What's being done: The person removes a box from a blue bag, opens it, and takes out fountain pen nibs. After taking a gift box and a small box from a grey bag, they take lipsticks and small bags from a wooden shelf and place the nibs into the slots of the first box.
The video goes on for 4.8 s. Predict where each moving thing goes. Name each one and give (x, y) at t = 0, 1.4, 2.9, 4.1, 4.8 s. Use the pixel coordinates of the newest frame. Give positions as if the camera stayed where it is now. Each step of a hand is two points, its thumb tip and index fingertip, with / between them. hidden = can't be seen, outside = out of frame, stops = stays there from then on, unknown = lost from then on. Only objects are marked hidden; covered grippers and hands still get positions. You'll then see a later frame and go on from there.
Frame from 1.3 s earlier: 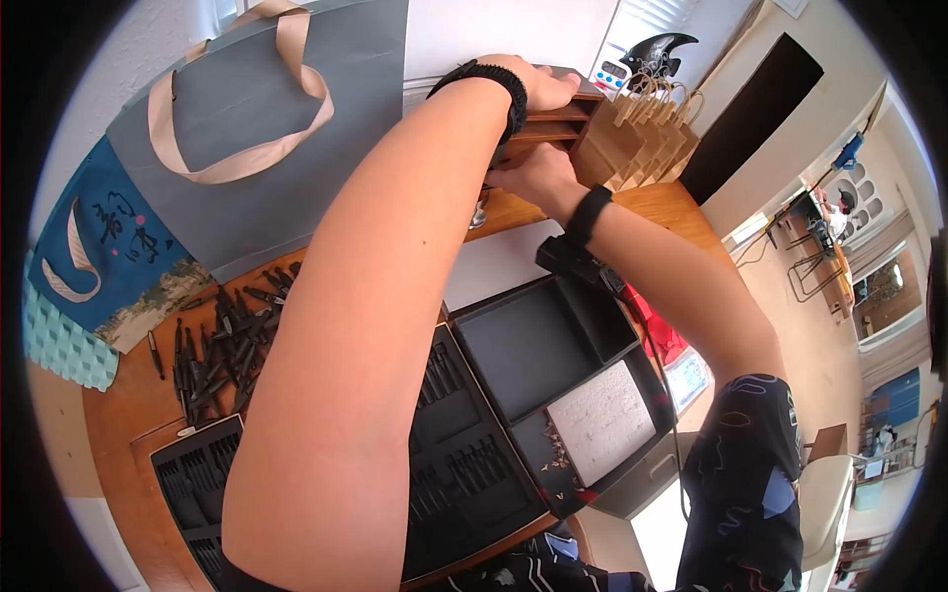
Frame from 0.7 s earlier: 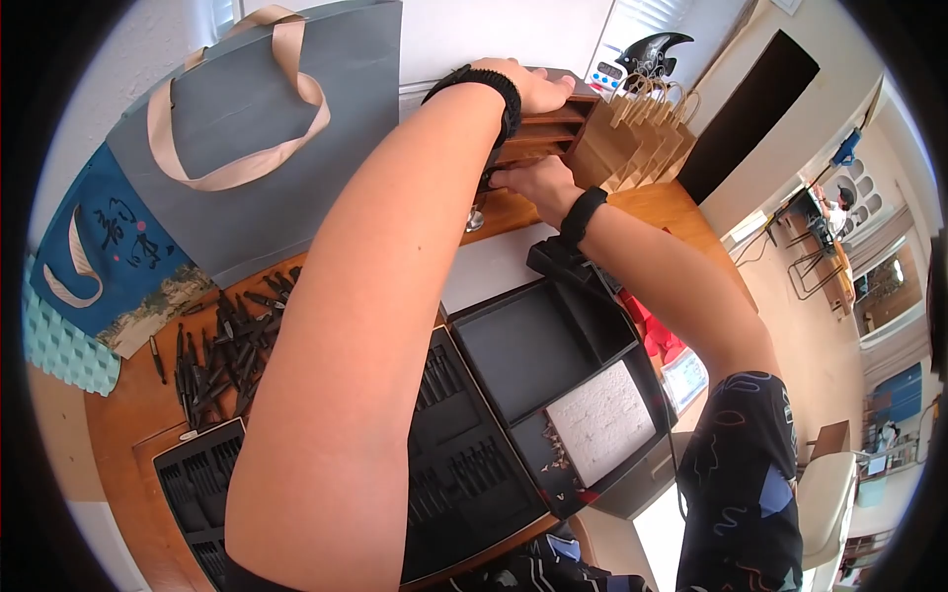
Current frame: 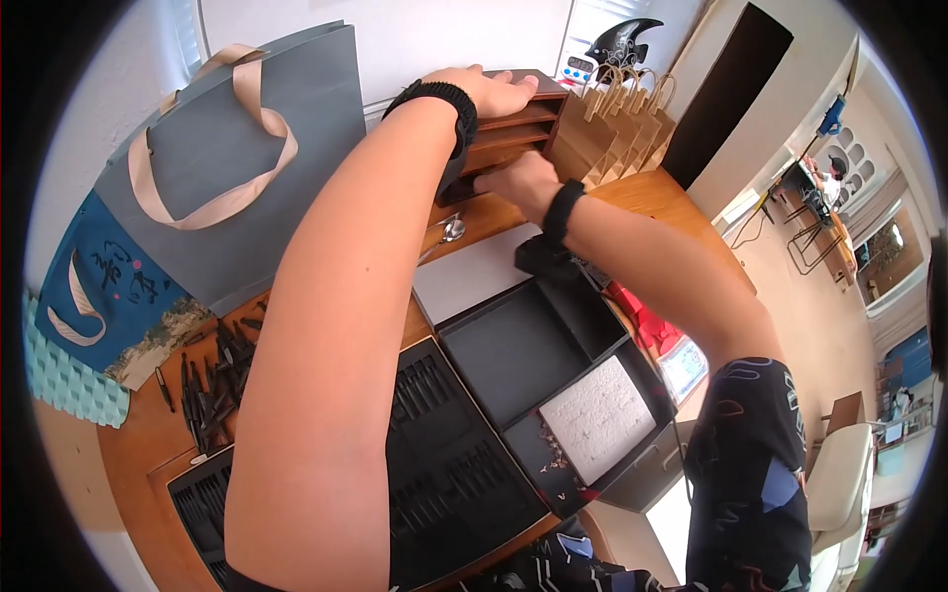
small brown paper bag: (578, 142) (624, 121) (590, 238) (607, 219) (644, 228)
wooden clothespin: hidden (647, 73) (632, 225) (637, 227) (646, 226)
left hand: (530, 93)/(503, 73) (535, 97)/(498, 71) (603, 227)/(539, 231) (631, 173)/(546, 197) (665, 183)/(570, 214)
right hand: (481, 181)/(497, 178) (648, 91)/(647, 91) (642, 218)/(630, 221) (647, 220)/(635, 228) (647, 215)/(641, 228)

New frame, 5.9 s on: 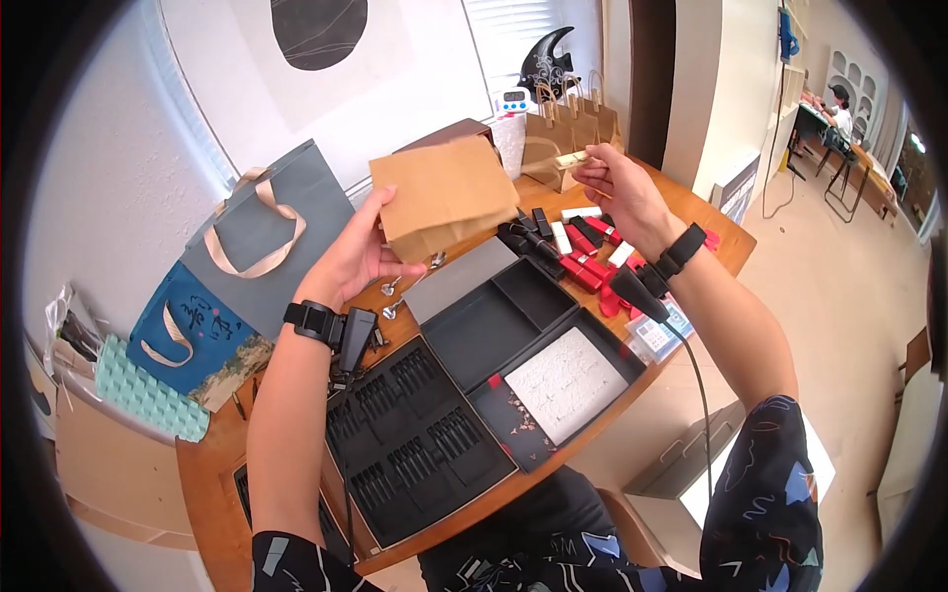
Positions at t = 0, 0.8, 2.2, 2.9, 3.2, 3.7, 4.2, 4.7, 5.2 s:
small brown paper bag: (443, 197) (525, 127) (519, 151) stops
small brown paper bag: (550, 148) hidden (561, 98) (485, 236) (482, 235) (533, 214) (534, 199) (537, 198) (507, 175)
wooden clothespin: (570, 158) (582, 301) stops
wooden clothespin: hidden hidden (607, 49) (559, 192) (610, 191) (593, 213) (586, 212) (578, 212) (583, 204)
left hand: (393, 181)/(411, 204) (469, 166)/(481, 180) (511, 210)/(493, 202) (488, 248)/(445, 217) (478, 214)/(479, 227) (531, 170)/(510, 209) (518, 150)/(484, 192) (525, 149)/(478, 191) (479, 117)/(442, 159)
right hand: (589, 147)/(584, 160) (556, 134)/(555, 151) (624, 76)/(622, 84) (579, 166)/(570, 182) (629, 175)/(621, 183) (605, 200)/(599, 212) (598, 201)/(591, 214) (592, 200)/(583, 221) (595, 190)/(586, 207)

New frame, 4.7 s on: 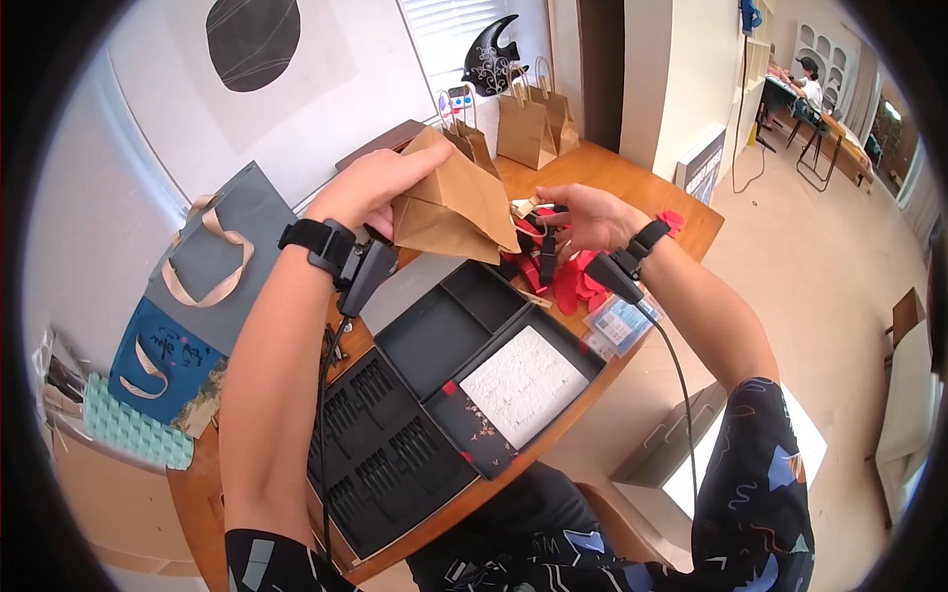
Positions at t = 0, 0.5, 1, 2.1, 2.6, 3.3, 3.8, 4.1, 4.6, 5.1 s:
small brown paper bag: (452, 203) (420, 182) (385, 187) (508, 140) (489, 139) stops
small brown paper bag: (524, 132) (524, 132) (524, 132) (524, 132) (524, 132) (459, 150) (405, 242) (419, 238) (452, 204) (438, 211)
wooden clothespin: (524, 206) (529, 197) (543, 219) (538, 245) (538, 245) hidden hidden hidden hidden hidden
wooden clothespin: hidden hidden hidden hidden hidden (529, 82) (540, 166) (545, 206) (549, 196) (549, 208)
left hand: (452, 149)/(414, 197) (398, 122)/(375, 168) (340, 133)/(339, 173) (482, 249)/(479, 235) (478, 242)/(475, 227) (475, 181)/(485, 164) (415, 223)/(422, 220) (444, 178)/(438, 216) (471, 145)/(449, 192) (433, 149)/(420, 202)
right hand: (538, 192)/(533, 214) (540, 181)/(534, 200) (537, 200)/(544, 210) (520, 132)/(531, 142) (543, 108)/(555, 110) (561, 135)/(560, 139) (561, 147)/(544, 156) (552, 188)/(544, 204) (556, 180)/(538, 193) (558, 189)/(543, 204)

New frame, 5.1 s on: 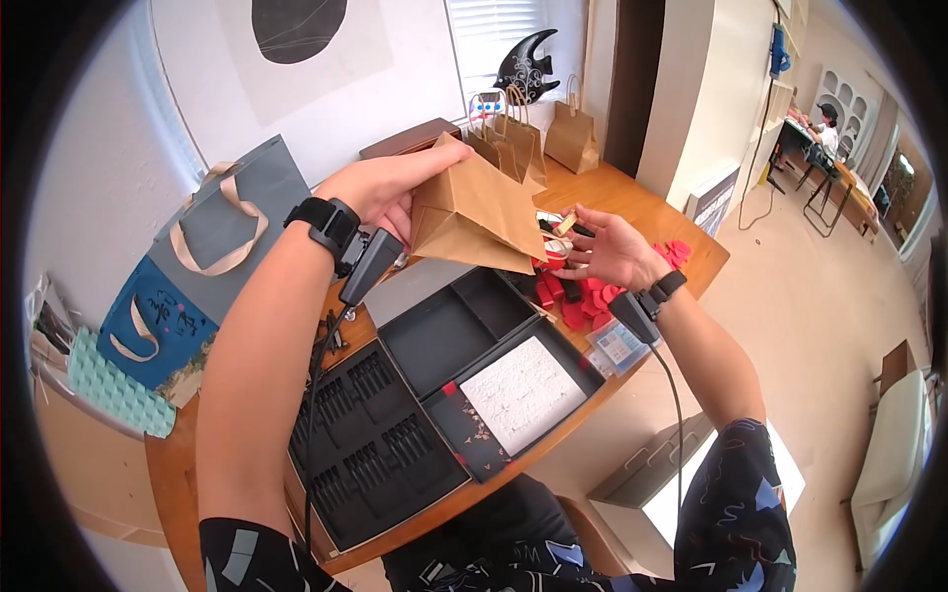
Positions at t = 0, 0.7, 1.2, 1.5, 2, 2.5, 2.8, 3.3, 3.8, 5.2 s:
small brown paper bag: (474, 212) (425, 163) (512, 147) (588, 101) (549, 142) stops
small brown paper bag: (572, 139) (572, 139) (572, 139) (572, 139) (572, 139) (582, 113) (547, 110) (299, 283) (271, 352) (472, 200)
wooden clothespin: (566, 223) (582, 215) (563, 251) (563, 251) (563, 251) (563, 251) (563, 251) hidden hidden hidden
wooden clothespin: hidden hidden hidden hidden hidden (619, 86) (629, 78) (554, 145) (528, 173) (568, 213)
left hand: (470, 150)/(444, 201) (387, 134)/(393, 165) (475, 126)/(482, 136) (496, 144)/(490, 159) (490, 197)/(491, 200) (474, 203)/(478, 206) (526, 207)/(473, 175) (449, 264)/(423, 218) (434, 290)/(401, 238) (533, 126)/(484, 170)
right hand: (579, 206)/(561, 219) (593, 195)/(587, 201) (556, 175)/(543, 189) (611, 112)/(606, 126) (570, 125)/(565, 148) (625, 112)/(633, 116) (643, 121)/(642, 131) (573, 129)/(576, 124) (553, 152)/(532, 155) (572, 193)/(549, 201)

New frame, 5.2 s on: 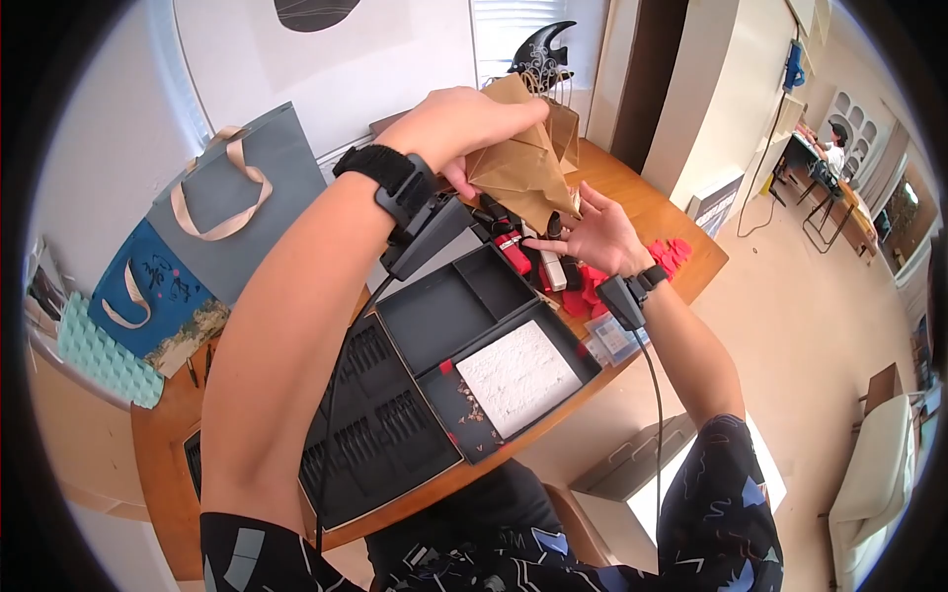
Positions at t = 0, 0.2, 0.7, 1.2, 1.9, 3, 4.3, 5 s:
small brown paper bag: (520, 158) (525, 142) (478, 154) (466, 139) (567, 125) (587, 124) stops
wooden clothespin: (575, 201) (578, 206) (578, 203) (629, 222) (607, 250) stops
black lipstick tube: hidden hidden (575, 309) (575, 309) (575, 309) (575, 309) (578, 312) (628, 211)
left hand: (554, 111)/(498, 150) (535, 93)/(481, 132) (471, 115)/(435, 156) (441, 118)/(432, 139) (546, 141)/(548, 152) (239, 425)/(211, 375) (238, 511)/(218, 480) (238, 526)/(214, 507)
right hand: (581, 182)/(557, 188) (584, 188)/(559, 194) (584, 185)/(576, 200) (632, 198)/(631, 211) (620, 151)/(605, 155) (593, 132)/(618, 137) (578, 323)/(574, 305) (629, 221)/(643, 218)

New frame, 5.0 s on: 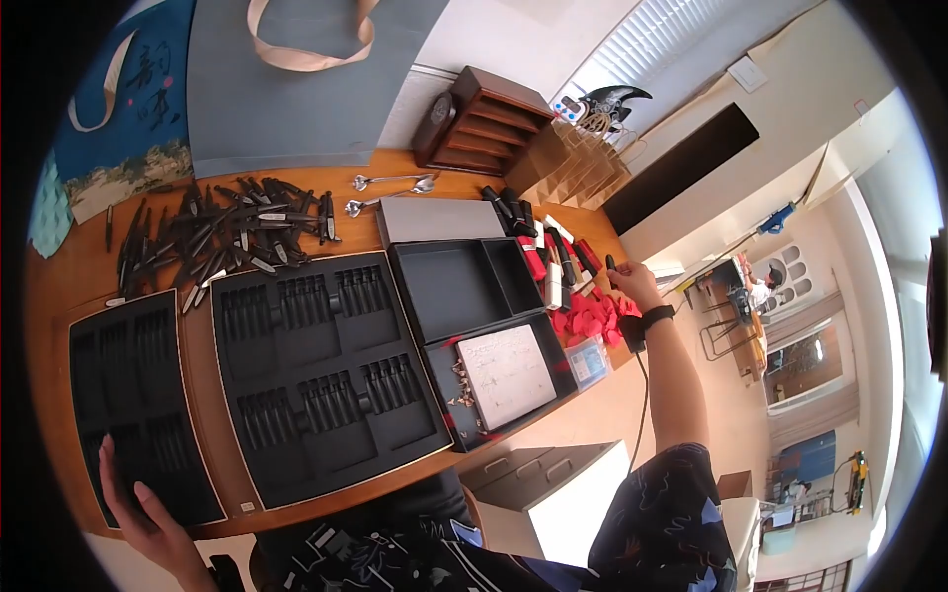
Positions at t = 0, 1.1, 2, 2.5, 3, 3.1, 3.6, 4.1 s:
wooden clothespin: (589, 289) (589, 289) (589, 289) (589, 289) (589, 289) (589, 289) (598, 286) (608, 282)
black lipstick tube: (610, 265) (540, 213) hidden hidden hidden hidden hidden hidden
left hand: (132, 481)/(102, 444) (136, 494)/(106, 456) (164, 481)/(126, 443) unknown
right hand: (607, 273)/(616, 275) (539, 219)/(551, 217) (520, 411)/(529, 386) unknown

